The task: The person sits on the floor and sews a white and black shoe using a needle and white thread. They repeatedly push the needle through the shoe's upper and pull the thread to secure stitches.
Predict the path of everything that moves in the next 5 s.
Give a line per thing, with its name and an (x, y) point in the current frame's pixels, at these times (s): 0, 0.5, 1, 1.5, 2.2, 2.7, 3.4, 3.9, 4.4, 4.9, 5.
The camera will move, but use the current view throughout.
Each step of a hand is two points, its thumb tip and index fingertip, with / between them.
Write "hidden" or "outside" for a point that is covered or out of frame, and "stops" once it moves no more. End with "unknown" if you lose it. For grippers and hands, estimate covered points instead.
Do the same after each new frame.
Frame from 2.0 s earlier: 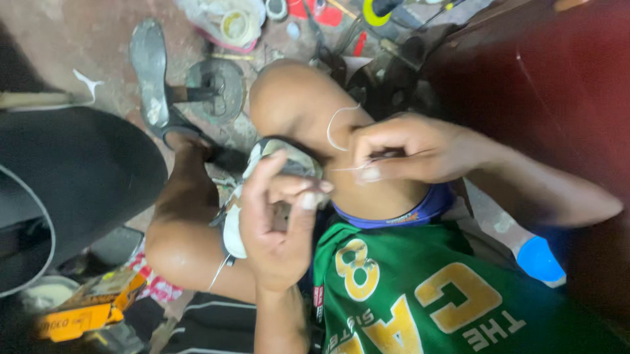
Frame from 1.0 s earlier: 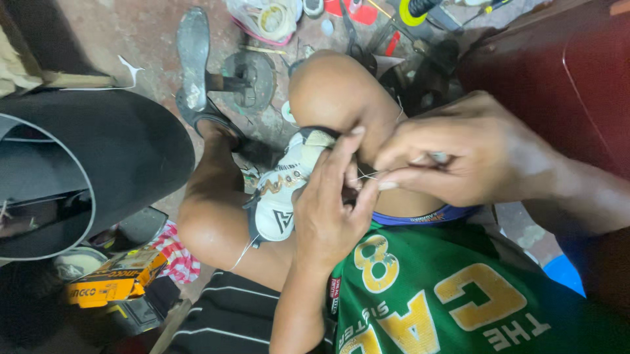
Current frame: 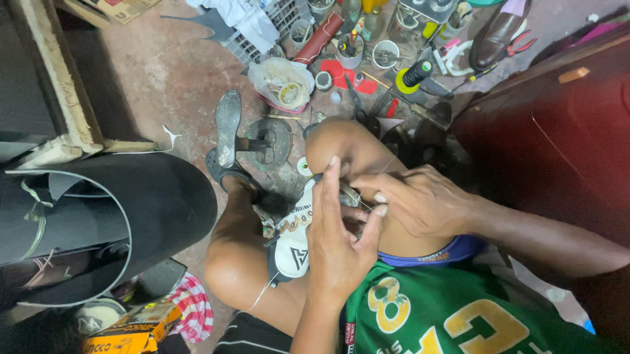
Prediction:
white and black sneaker: (300, 224) (317, 214) (314, 211) (315, 208) (315, 211) (313, 210) (318, 212) (315, 213) (320, 212) (312, 212) (308, 212)
brass-handled sewing awl: (362, 202) (390, 184) (380, 182) (383, 183) (380, 184) (381, 182) (363, 203) (359, 203) (374, 182) (391, 174) (386, 186)
white thread: (366, 205) (371, 190) (277, 288) (261, 271) (241, 286) (242, 282) (359, 157) (355, 159) (354, 188) (365, 148) (363, 144)
left hand: (383, 210)/(332, 159) (305, 274)/(268, 259) (276, 286)/(268, 307) (210, 300)/(197, 304) (286, 260)/(280, 271) (284, 254)/(283, 255) (303, 252)/(293, 252) (296, 262)/(292, 262) (261, 237)/(294, 205) (242, 224)/(300, 191) (237, 230)/(296, 193)
right hand: (387, 201)/(359, 177) (370, 216)/(358, 166) (357, 198)/(354, 159) (357, 197)/(360, 160) (355, 203)/(347, 161) (364, 215)/(354, 165) (339, 211)/(356, 204) (336, 197)/(347, 197) (388, 153)/(373, 168) (393, 172)/(372, 156) (378, 191)/(360, 181)

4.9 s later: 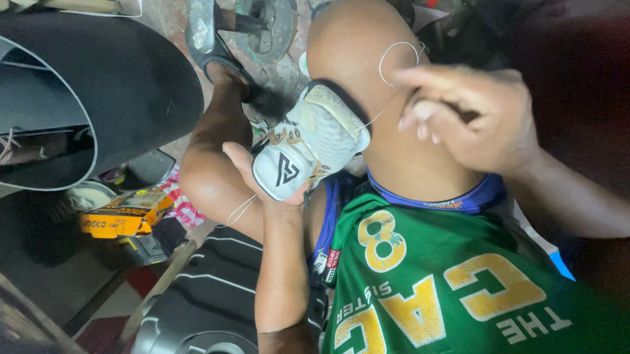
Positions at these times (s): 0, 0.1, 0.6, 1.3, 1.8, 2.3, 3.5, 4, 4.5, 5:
white and black sneaker: (309, 140) (305, 138) (303, 148) (309, 142) (321, 140) (320, 139) (302, 136) (292, 139) (305, 129) (329, 139)
brass-handled sewing awl: (423, 108) (414, 125) (376, 131) (381, 114) (367, 106) hidden (405, 112) stops
white thread: (396, 65) (394, 58) (394, 58) (394, 58) (394, 58) (394, 58) (232, 228) (207, 244) (274, 206) (410, 43)
left hand: (224, 147)/(297, 113) (218, 153)/(291, 116) (220, 158)/(292, 120) (238, 164)/(291, 121) (271, 167)/(299, 124) (277, 168)/(309, 126) (196, 251)/(213, 252) (294, 190)/(278, 187) (285, 202)/(292, 196) (334, 174)/(333, 145)
right hand: (425, 104)/(401, 78) (399, 128)/(378, 112) (376, 144)/(356, 129) (396, 132)/(366, 114) (403, 144)/(377, 114) (388, 122)/(369, 105) (291, 189)/(275, 169) (293, 176)/(290, 162) (286, 191)/(285, 169) (377, 182)/(378, 122)

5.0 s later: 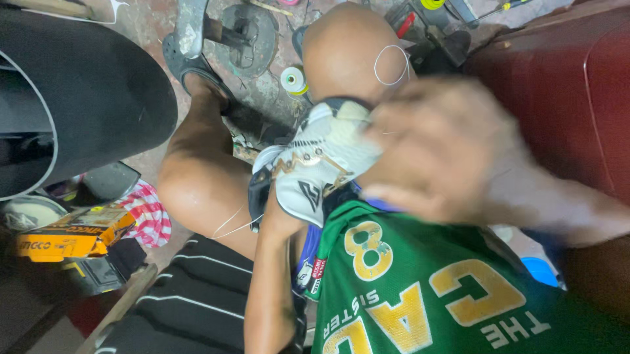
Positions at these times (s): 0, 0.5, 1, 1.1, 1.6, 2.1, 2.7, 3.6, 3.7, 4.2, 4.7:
white and black sneaker: (315, 155) (314, 154) (311, 155) (310, 157) (306, 152) (301, 147) (295, 148) (276, 176) (278, 174) (278, 161) (296, 140)
brass-handled sewing awl: (399, 128) (394, 129) (384, 133) (381, 133) (384, 138) (373, 124) (377, 108) (387, 117) (390, 121) (468, 68) (477, 80)
white thread: (392, 66) (412, 60) (404, 61) (400, 62) (398, 61) (387, 63) (380, 66) (384, 56) (364, 125) (375, 109) (388, 107)
left hand: (321, 189)/(319, 162) (318, 183)/(323, 161) (316, 186)/(319, 160) (318, 182)/(321, 155) (311, 176)/(315, 149) (299, 176)/(303, 153) (294, 177)/(297, 158) (362, 139)/(355, 117) (372, 124)/(364, 105) (362, 129)/(349, 102) (398, 133)/(391, 115)
right hand: (375, 194)/(375, 137) (415, 136)/(415, 131) (415, 136)/(394, 132) (412, 139)/(395, 135) (396, 143)/(401, 133) (392, 124)/(377, 110) (375, 121)/(400, 89) (401, 121)/(394, 112) (400, 115)/(384, 111) (445, 89)/(446, 76) (446, 101)/(450, 87)

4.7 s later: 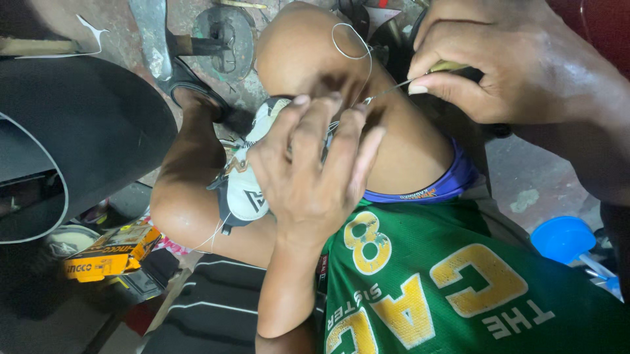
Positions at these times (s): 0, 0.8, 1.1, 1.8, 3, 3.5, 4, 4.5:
white and black sneaker: (258, 157) (248, 174) (248, 174) (248, 174) (258, 176) (256, 172) (281, 166) (278, 166)
brass-handled sewing awl: (440, 68) (437, 87) (430, 88) (393, 122) (405, 67) (384, 138) (372, 133) (379, 117)
white thread: (359, 104) (353, 113) (361, 110) (346, 116) (361, 106) (359, 150) (346, 127) (362, 112)
left hand: (370, 133)/(355, 116) (349, 125)/(336, 93) (357, 116)/(343, 108) (333, 111)/(325, 111) (379, 164)/(315, 95) (371, 157)/(319, 96) (254, 226)/(226, 220) (257, 220)/(243, 217)
right hand: (422, 88)/(424, 72) (417, 104)/(421, 90) (416, 102)/(420, 87) (409, 127)/(392, 115) (405, 79)/(403, 60) (383, 128)/(363, 97) (338, 177)/(327, 108) (336, 143)/(334, 94)

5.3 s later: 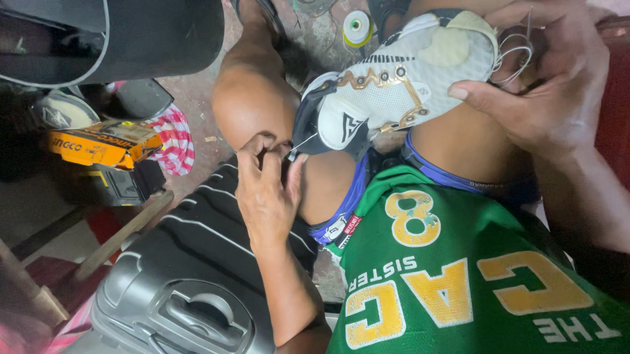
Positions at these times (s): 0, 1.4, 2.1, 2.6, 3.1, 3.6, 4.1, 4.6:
white and black sneaker: (399, 81) (388, 85) (379, 92) (374, 92) (360, 102) (365, 102) (369, 104) (387, 95)
brass-handled sewing awl: (527, 59) (510, 65) (497, 79) (489, 82) (566, 72) (567, 65) (500, 93) (528, 62)
white thread: (305, 142) (257, 149) (254, 147) (256, 143) (476, 89) (474, 92) (276, 124) (277, 130)
left hand: (305, 157)/(283, 147) (191, 150)/(176, 152) (325, 133)/(316, 143) (318, 134)/(309, 144) (323, 128)/(317, 123) (328, 146)/(318, 134) (342, 135)/(327, 131) (344, 135)/(334, 124)
right hand: (462, 90)/(501, 29) (447, 88)/(488, 32) (434, 103)/(461, 44) (429, 102)/(454, 39) (497, 122)/outside (525, 73)/(530, 74) (457, 94)/(476, 94) (485, 52)/(497, 64)

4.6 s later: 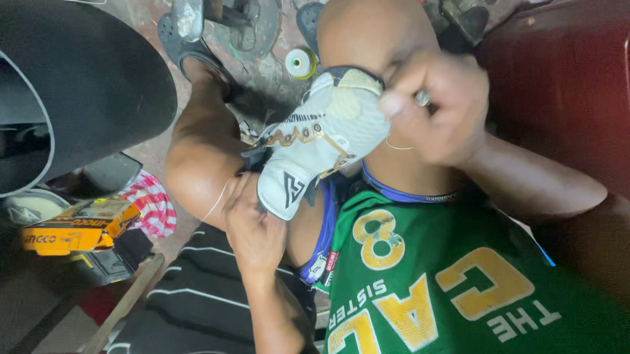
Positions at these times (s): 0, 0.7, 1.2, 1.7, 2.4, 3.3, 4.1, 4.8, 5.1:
white and black sneaker: (320, 136) (301, 136) (294, 146) (297, 150) (301, 150) (309, 151) (315, 148) (317, 141) (307, 129)
brass-handled sewing awl: (423, 99) (453, 68) (394, 135) (356, 154) (359, 146) (378, 118) (375, 109) (420, 118) (420, 118)
white thread: (217, 202) (389, 90) (381, 70) (381, 70) (381, 70) (381, 70) (381, 70) (191, 223) (208, 244)
left hand: (286, 185)/(275, 176) (209, 140)/(292, 105) (208, 148)/(292, 114) (214, 149)/(298, 118) (216, 157)/(295, 119) (254, 175)/(278, 137) (282, 183)/(298, 136) (252, 217)/(267, 196) (194, 255)/(208, 260)
right hand: (381, 98)/(399, 103) (475, 38)/(432, 55) (391, 141)/(375, 123) (372, 154)/(343, 139) (372, 153)/(347, 133) (405, 136)/(371, 109) (417, 126)/(388, 112) (335, 261)/(307, 180) (277, 212)/(273, 183)

